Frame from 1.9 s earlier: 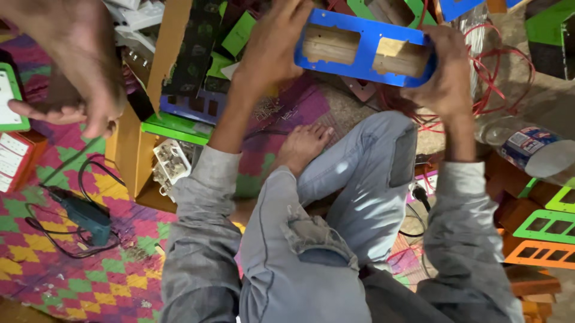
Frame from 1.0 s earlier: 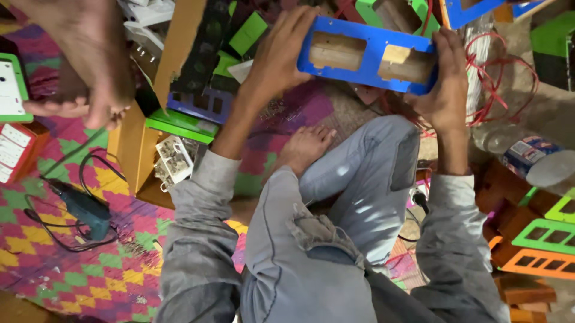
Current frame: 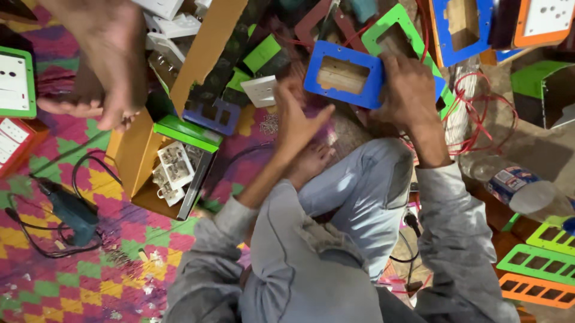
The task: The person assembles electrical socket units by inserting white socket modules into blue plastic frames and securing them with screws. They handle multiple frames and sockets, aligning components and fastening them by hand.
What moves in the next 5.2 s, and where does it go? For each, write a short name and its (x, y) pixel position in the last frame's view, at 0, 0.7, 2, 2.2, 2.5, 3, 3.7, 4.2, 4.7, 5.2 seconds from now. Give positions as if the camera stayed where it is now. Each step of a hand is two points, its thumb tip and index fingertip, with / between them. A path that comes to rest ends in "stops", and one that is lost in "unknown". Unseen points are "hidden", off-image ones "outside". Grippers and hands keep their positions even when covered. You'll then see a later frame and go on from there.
blue faceplate with two cutouts: (376, 79) (370, 102) (332, 83) (332, 83) (332, 83) (332, 83) (332, 83) (332, 83) (324, 74) (340, 72)
wooden switch box: (372, 84) (370, 83) (343, 77) stops
white socket module with switch: (261, 91) (261, 91) (261, 91) (284, 64) (289, 89) (378, 9) (348, 30) (345, 35) (369, 36) (348, 73)
left hand: (328, 110)/(294, 86) (361, 98)/(364, 72) (254, 189)/(256, 176) (254, 161)/(258, 155) (212, 125)/(185, 106) (232, 96)/(225, 75) (257, 68)/(260, 54) (256, 89)/(257, 75) (260, 91)/(249, 49) (281, 103)/(270, 40)
right hand: (372, 107)/(380, 53) (373, 112)/(373, 100) (243, 113)/(247, 88) (240, 91)/(236, 69) (266, 98)/(274, 87) (354, 16)/(363, 8) (308, 16)/(320, 10) (251, 81)/(299, 27) (310, 80)/(320, 17) (305, 98)/(289, 51)

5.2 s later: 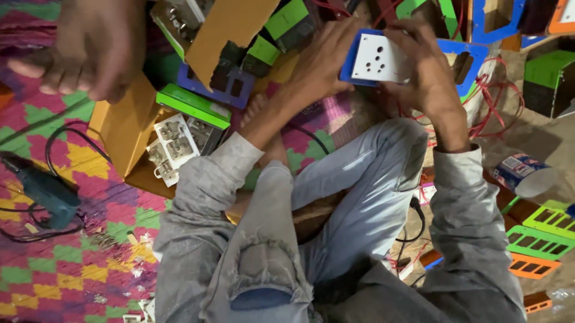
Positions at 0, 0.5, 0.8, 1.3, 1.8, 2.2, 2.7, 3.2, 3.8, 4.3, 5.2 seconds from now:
blue faceplate with two cutouts: (415, 61) (414, 63) (415, 63) (415, 63) (417, 58) (416, 57) (416, 54) (416, 48) (417, 43) (418, 44) (424, 59)
white socket module with switch: (381, 59) (380, 62) (380, 65) (381, 61) (385, 56) (384, 54) (382, 49) (386, 50) (385, 61) (385, 69) (384, 70)
left hand: (350, 89)/(360, 21) (350, 88)/(352, 23) (348, 84)/(355, 25) (350, 86)/(356, 24) (352, 82)/(358, 19) (350, 83)/(355, 17) (345, 78)/(353, 13) (347, 73)/(352, 5) (345, 64)/(352, 7) (342, 74)/(344, 11) (341, 67)/(352, 44)
right hand: (388, 87)/(388, 35) (386, 89)/(385, 37) (385, 89)/(386, 38) (379, 92)/(388, 37) (388, 86)/(411, 39) (385, 84)/(405, 37) (395, 77)/(407, 29) (396, 74)/(415, 33) (405, 76)/(412, 48) (401, 70)/(410, 63) (409, 74)/(416, 60)

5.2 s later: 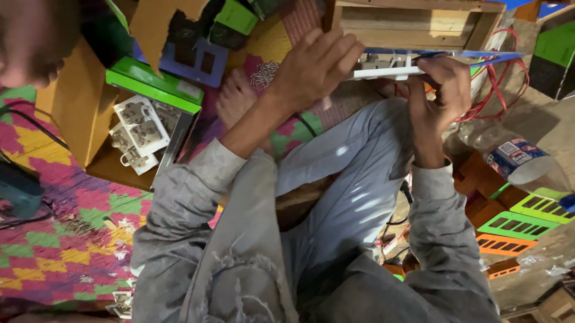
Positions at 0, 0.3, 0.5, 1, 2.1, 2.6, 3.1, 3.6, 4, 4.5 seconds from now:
blue faceplate with two cutouts: (431, 57) (432, 60) (431, 61) (417, 64) (310, 132) (299, 131) (285, 143) (248, 164) (252, 145) (247, 149)
white socket module with switch: (388, 71) (390, 72) (391, 68) (384, 71) (268, 97) (262, 99) (278, 112) (225, 132) (235, 113) (234, 122)
left hand: (342, 66)/(356, 45) (341, 69)/(355, 50) (344, 76)/(362, 49) (354, 77)/(352, 57) (217, 91)/(291, 58) (267, 115)/(288, 71) (279, 103)/(265, 80) (221, 118)/(226, 110) (230, 95)/(235, 87) (233, 106)/(233, 97)
right hand: (414, 75)/(424, 64) (414, 75)/(430, 68) (410, 74)/(430, 72) (407, 76)/(464, 80) (285, 134)/(328, 106) (268, 137)/(308, 108) (298, 142)/(315, 120) (311, 91)/(314, 79) (302, 80)/(305, 73) (294, 79)/(293, 71)

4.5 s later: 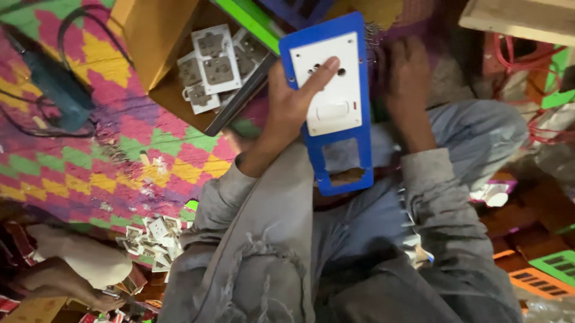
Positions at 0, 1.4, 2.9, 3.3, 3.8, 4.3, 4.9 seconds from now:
blue faceplate with two cutouts: (332, 117) (335, 120) (327, 115) (328, 116) (333, 108) (334, 118) (318, 143)
white socket module with switch: (328, 83) (338, 89) (332, 87) (323, 77) (325, 67) (328, 73) (317, 79)
small metal screw: hidden (420, 38) (364, 48) (345, 33) (347, 20) hidden hidden
left hand: (335, 64)/(335, 55) (342, 70)/(336, 39) (337, 73)/(334, 36) (324, 57)/(327, 46) (348, 123)/(324, 26) (341, 139)/(336, 29) (319, 142)/(312, 37)
right hand: (384, 56)/(387, 47) (419, 44)/(420, 42) (363, 57)/(383, 49) (360, 84)/(360, 75) (371, 91)/(369, 77) (363, 97)/(363, 85) (388, 33)/(390, 24)

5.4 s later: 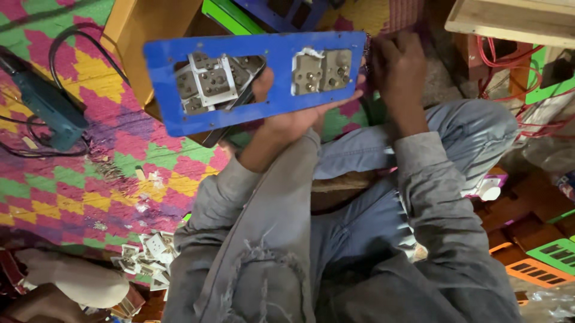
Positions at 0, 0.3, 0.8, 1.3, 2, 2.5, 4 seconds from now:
blue faceplate with two cutouts: (270, 81) (259, 82) (252, 91) (245, 89) (250, 85) (249, 87) (245, 95)
white socket module with switch: (322, 72) (317, 81) (317, 89) (315, 93) (316, 92) (318, 95) (313, 104)
small metal nut: hidden hidden (368, 73) (366, 69) (366, 69) (369, 74) (366, 86)
left hand: (264, 66)/(331, 47) (240, 70)/(332, 49) (238, 82)/(304, 55) (231, 85)/(302, 60) (230, 79)/(308, 52) (230, 77)/(306, 43) (227, 90)/(296, 60)
right hand: (376, 51)/(376, 41) (393, 43)/(398, 43) (370, 76)/(384, 67) (367, 73)/(374, 68) (365, 74)/(376, 64) (360, 88)/(377, 70) (363, 89)/(370, 83)

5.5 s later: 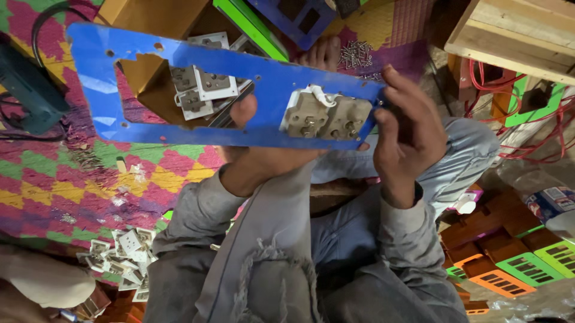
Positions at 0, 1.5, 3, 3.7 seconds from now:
white socket module with switch: (327, 116) (328, 109) (315, 103) (322, 107)
small metal nut: (380, 102) (376, 91) (360, 82) (367, 88)
left hand: (247, 94)/(316, 46) (246, 93)/(334, 62) (235, 98)/(331, 68) (249, 97)/(309, 69)
right hand: (380, 104)/(391, 91) (410, 96)/(415, 92) (399, 73)/(409, 72) (366, 92)/(377, 84)

